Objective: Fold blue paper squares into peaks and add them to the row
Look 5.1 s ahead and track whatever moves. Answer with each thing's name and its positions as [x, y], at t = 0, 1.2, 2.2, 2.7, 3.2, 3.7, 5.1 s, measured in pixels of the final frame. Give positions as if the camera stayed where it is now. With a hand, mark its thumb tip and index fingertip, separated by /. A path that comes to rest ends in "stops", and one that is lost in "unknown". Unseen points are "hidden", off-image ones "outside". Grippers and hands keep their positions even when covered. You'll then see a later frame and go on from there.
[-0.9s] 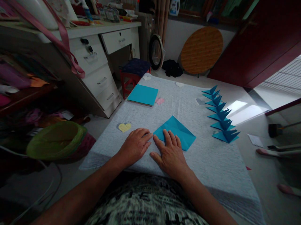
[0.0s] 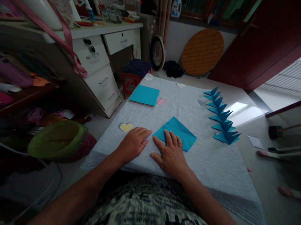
blue origami paper sheet: [174, 134] [175, 133] [178, 134] [180, 135] [181, 133] [180, 130] [167, 138]
left hand: [148, 140]/[153, 133] [155, 148]/[159, 141] [165, 147]/[171, 134] [162, 138]/[169, 142] [162, 132]/[161, 138] [161, 135]/[164, 139] [150, 136]/[159, 125]
right hand: [150, 154]/[154, 137] [169, 162]/[170, 145] [184, 152]/[186, 146] [187, 151]/[185, 144] [192, 153]/[185, 149] [196, 148]/[189, 139] [167, 144]/[169, 130]

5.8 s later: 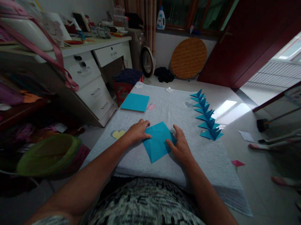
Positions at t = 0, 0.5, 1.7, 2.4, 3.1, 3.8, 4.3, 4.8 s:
left hand: [150, 137]/[149, 127] [151, 137]/[152, 127] [144, 147]/[156, 134] [148, 137]/[150, 134] [145, 138]/[151, 136] [147, 136]/[154, 132] stops
right hand: [167, 140]/[173, 125] [169, 139]/[173, 125] [168, 142]/[160, 133] [169, 139]/[167, 135] [167, 136]/[164, 136] stops

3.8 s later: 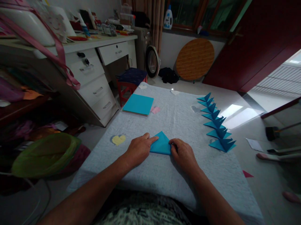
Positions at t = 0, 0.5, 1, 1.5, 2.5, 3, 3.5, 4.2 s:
left hand: [150, 143]/[158, 139] [149, 142]/[157, 137] [149, 142]/[157, 137] [150, 143]/[157, 138] [144, 155]/[151, 148] [138, 166]/[141, 150] [134, 164]/[136, 151] [137, 154]/[140, 139]
right hand: [173, 146]/[168, 144] [173, 145]/[168, 143] [172, 145]/[168, 143] [172, 145]/[168, 144] [151, 163]/[149, 148] [152, 172]/[153, 152] [175, 174]/[174, 155] [185, 153]/[183, 146]

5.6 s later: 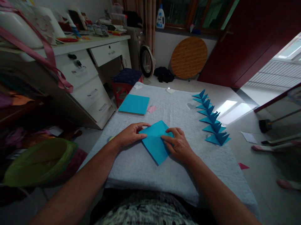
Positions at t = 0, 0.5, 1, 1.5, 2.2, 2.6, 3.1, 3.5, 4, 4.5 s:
blue origami paper sheet: [159, 141] [158, 141] [158, 140] [159, 136] [158, 135] [158, 136] [162, 143] [163, 146] [159, 139] [159, 139]
left hand: [148, 137]/[152, 126] [150, 141]/[153, 129] [154, 139]/[159, 128] [152, 134]/[151, 131] [153, 134]/[154, 128] [153, 132]/[154, 133] [162, 136]/[164, 136] [168, 141]/[168, 142] [163, 133]/[160, 134] [163, 133]/[159, 134]
right hand: [165, 141]/[160, 138] [162, 144]/[158, 140] [163, 144]/[158, 140] [171, 138]/[174, 129] [173, 136]/[171, 133] [173, 136]/[170, 137] [171, 136]/[170, 136] [171, 137]/[171, 140] [167, 149]/[166, 126] [170, 145]/[164, 138]

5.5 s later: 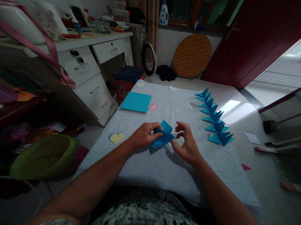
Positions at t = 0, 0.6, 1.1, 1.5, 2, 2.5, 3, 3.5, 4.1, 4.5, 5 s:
left hand: [163, 135]/[162, 135] [163, 139]/[165, 140] [164, 136]/[165, 137] [163, 128]/[168, 127] [164, 137]/[166, 124] [161, 135]/[162, 124] [164, 148]/[165, 144] [162, 164]/[166, 145] [161, 163]/[166, 146] [162, 163]/[165, 146] [162, 149]/[164, 138]
right hand: [173, 141]/[176, 123] [171, 141]/[169, 141] [166, 141]/[165, 138] [167, 139]/[168, 140] [168, 135]/[170, 133] [172, 136]/[172, 130] [169, 137]/[171, 133] [174, 135]/[175, 124] [163, 146]/[157, 142] [162, 145]/[161, 132] [173, 133]/[174, 126]

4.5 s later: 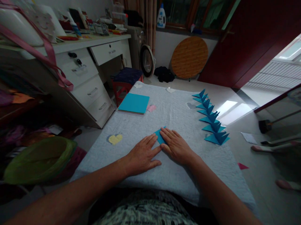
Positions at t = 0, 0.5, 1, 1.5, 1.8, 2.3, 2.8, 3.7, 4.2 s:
blue origami paper sheet: [160, 136] [164, 136] [165, 137] [166, 133] [164, 128] [165, 126] [164, 127] [164, 130] [165, 130]
left hand: [160, 164]/[163, 147] [160, 150]/[162, 138] [163, 145]/[158, 134] [164, 140]/[162, 124] [165, 137]/[162, 134] [161, 134]/[160, 121] [160, 135]/[161, 123] [161, 137]/[161, 125] [161, 136]/[163, 135]
right hand: [160, 145]/[159, 132] [171, 133]/[172, 126] [168, 140]/[171, 135] [170, 136]/[171, 135] [170, 134]/[174, 127] [172, 133]/[175, 130] [173, 133]/[173, 129] [173, 134]/[170, 128] [173, 135]/[170, 135]

